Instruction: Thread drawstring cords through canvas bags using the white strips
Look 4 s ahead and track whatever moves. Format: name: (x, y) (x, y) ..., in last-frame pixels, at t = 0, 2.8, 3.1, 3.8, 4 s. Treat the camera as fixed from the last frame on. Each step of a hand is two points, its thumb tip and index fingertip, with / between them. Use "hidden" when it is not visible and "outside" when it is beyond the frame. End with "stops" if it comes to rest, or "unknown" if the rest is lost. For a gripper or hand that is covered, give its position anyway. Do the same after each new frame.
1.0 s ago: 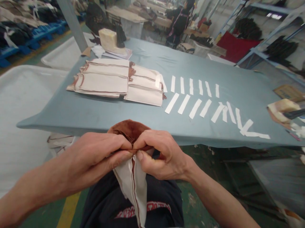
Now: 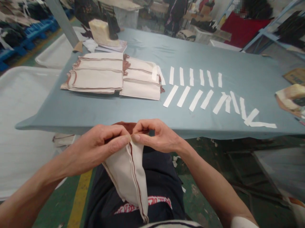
cream canvas bag with brown trim: (128, 168) hidden hidden (136, 162) (134, 164)
long white fabric strip: (155, 73) (159, 75) (145, 83) (148, 137) (151, 140)
right hand: (130, 140)/(137, 141) (145, 56)/(153, 65) (137, 71)/(144, 81) (152, 142)/(155, 146) (159, 147)/(162, 151)

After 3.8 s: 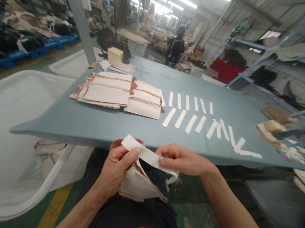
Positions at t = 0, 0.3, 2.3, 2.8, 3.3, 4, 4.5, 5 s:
cream canvas bag with brown trim: (137, 182) (135, 185) hidden hidden (120, 182) (134, 184) (132, 178) (118, 178)
long white fabric strip: (149, 156) (152, 160) (125, 144) (138, 139) (155, 133) (147, 154) (149, 145) (132, 167)
left hand: (141, 149)/(143, 148) (140, 150)/(140, 155) unknown
right hand: (157, 163)/(156, 167) (163, 169)/(162, 173) (165, 145)/(168, 145) (174, 113)/(169, 118) (151, 124)/(147, 123) (139, 145)/(137, 144) (147, 144)/(150, 155) (132, 167)/(129, 170)

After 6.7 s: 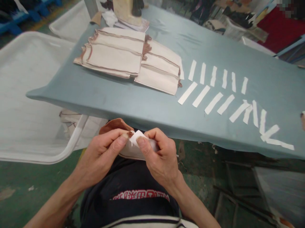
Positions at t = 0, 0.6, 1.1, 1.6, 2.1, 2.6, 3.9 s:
cream canvas bag with brown trim: (128, 147) (126, 148) (125, 149) (125, 149) (125, 146) (124, 144) (135, 148)
long white fabric strip: (138, 138) (135, 141) (134, 139) (135, 137) (134, 137) (132, 142) (140, 142)
left hand: (128, 135)/(134, 144) (127, 137)/(135, 145) (126, 137)/(134, 145) (126, 136)/(131, 147) (130, 141)/(130, 145) (126, 141)/(131, 146) (131, 138)/(140, 140)
right hand: (137, 136)/(143, 147) (139, 136)/(142, 146) (138, 135)/(141, 147) (137, 135)/(142, 146) (135, 135)/(140, 146) (131, 137)/(139, 144) (140, 139)/(147, 141)

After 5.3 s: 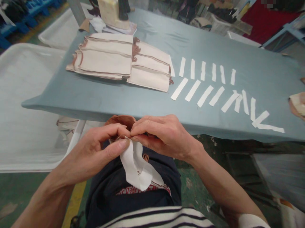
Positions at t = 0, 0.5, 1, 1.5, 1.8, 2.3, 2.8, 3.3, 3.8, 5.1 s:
cream canvas bag with brown trim: (136, 155) (134, 149) (135, 150) (140, 151) (140, 151) (141, 153) (133, 153) (131, 158) (133, 154) (134, 155)
long white fabric strip: (133, 165) (141, 158) (143, 160) (141, 162) (140, 164) (140, 162) (145, 167) (142, 172) (141, 176) (139, 171)
left hand: (128, 138)/(128, 148) (139, 133)/(139, 143) (144, 136)/(139, 147) (148, 140)/(138, 149) (146, 141)/(134, 151) (139, 134)/(135, 146) unknown
right hand: (128, 137)/(128, 143) (142, 130)/(143, 136) (148, 130)/(149, 136) (146, 134)/(152, 137) (145, 132)/(150, 141) (145, 139)/(147, 138) (147, 147)/(153, 148) (144, 150)/(152, 152) (140, 150)/(148, 156) (143, 146)/(147, 155)

